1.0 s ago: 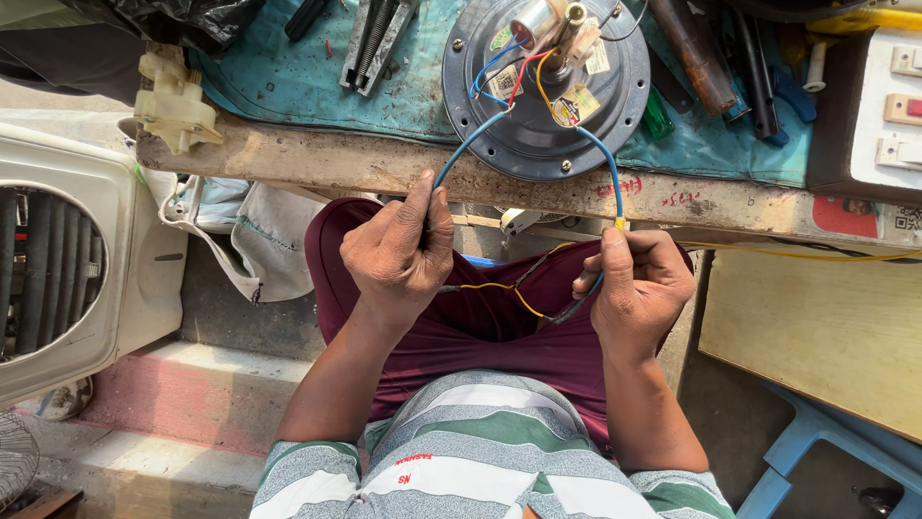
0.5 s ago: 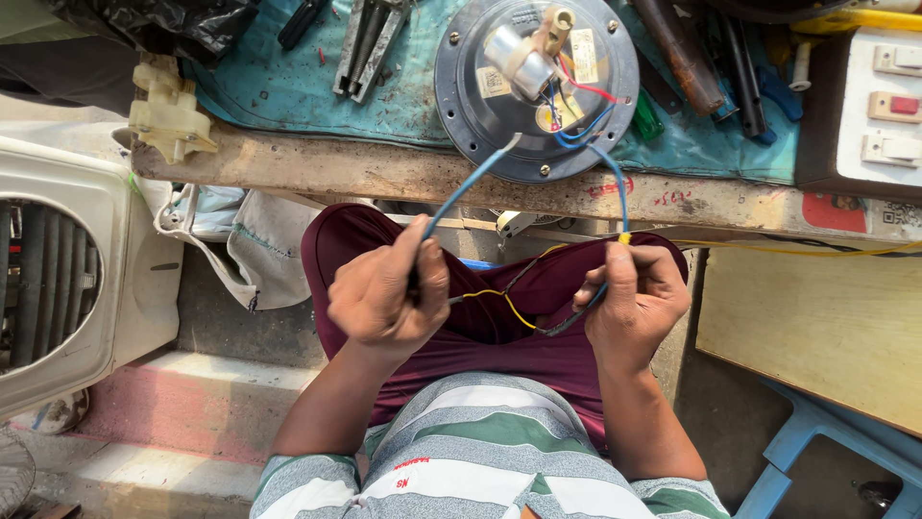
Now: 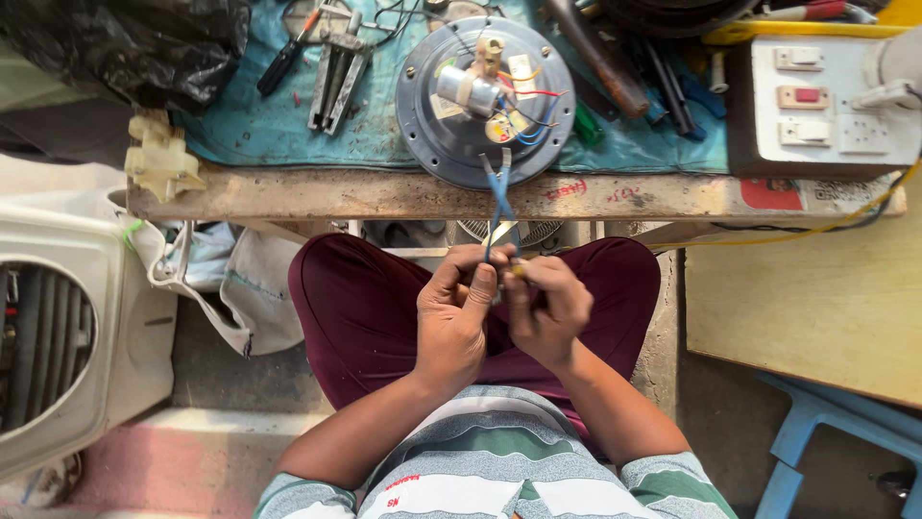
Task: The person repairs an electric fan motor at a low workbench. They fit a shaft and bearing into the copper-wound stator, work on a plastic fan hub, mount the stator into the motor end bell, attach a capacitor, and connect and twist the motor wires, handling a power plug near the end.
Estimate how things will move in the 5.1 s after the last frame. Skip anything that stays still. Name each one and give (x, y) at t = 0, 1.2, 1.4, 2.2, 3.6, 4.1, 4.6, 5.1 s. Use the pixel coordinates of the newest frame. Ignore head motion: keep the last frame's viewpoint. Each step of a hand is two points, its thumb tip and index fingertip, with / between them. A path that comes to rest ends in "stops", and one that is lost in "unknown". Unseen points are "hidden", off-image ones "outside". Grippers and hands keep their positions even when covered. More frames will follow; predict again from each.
yellow test cable with blue leads: (501, 262) (423, 291) (430, 313) (497, 360) stops
left hand: (486, 272)/(498, 263) (194, 376)/(213, 367) (29, 442)/(55, 429) (321, 242)/(296, 201) (519, 122)/(486, 105) (507, 114)/(472, 106) (536, 125)/(516, 94) (500, 118)/(503, 103)
right hand: (517, 272)/(527, 269) outside unknown

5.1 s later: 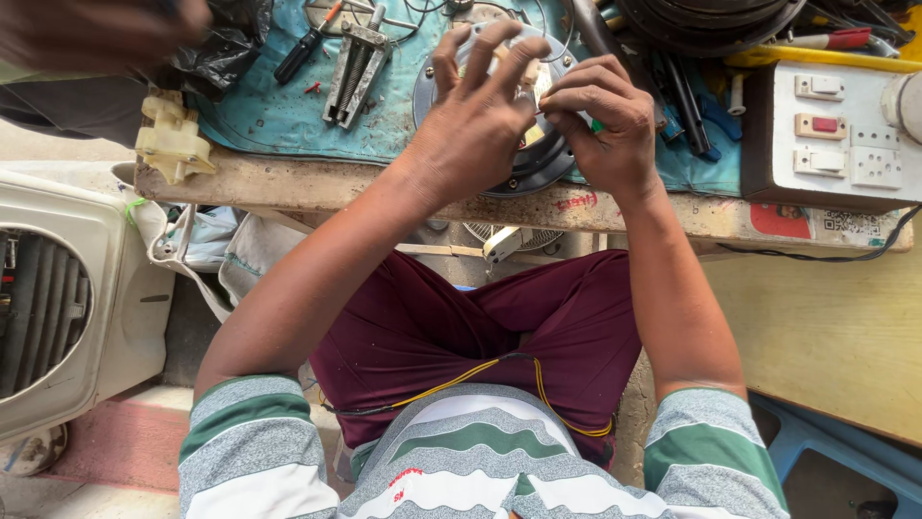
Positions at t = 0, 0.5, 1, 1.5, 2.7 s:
left hand: (515, 125)/(519, 111) (508, 122)/(502, 115) (520, 122)/(499, 117) (514, 114)/(500, 107) (502, 111)/(498, 112)
right hand: (544, 110)/(546, 97) (541, 109)/(543, 100) (571, 97)/(577, 87) (588, 106)/(593, 99) (722, 149)/(730, 127)

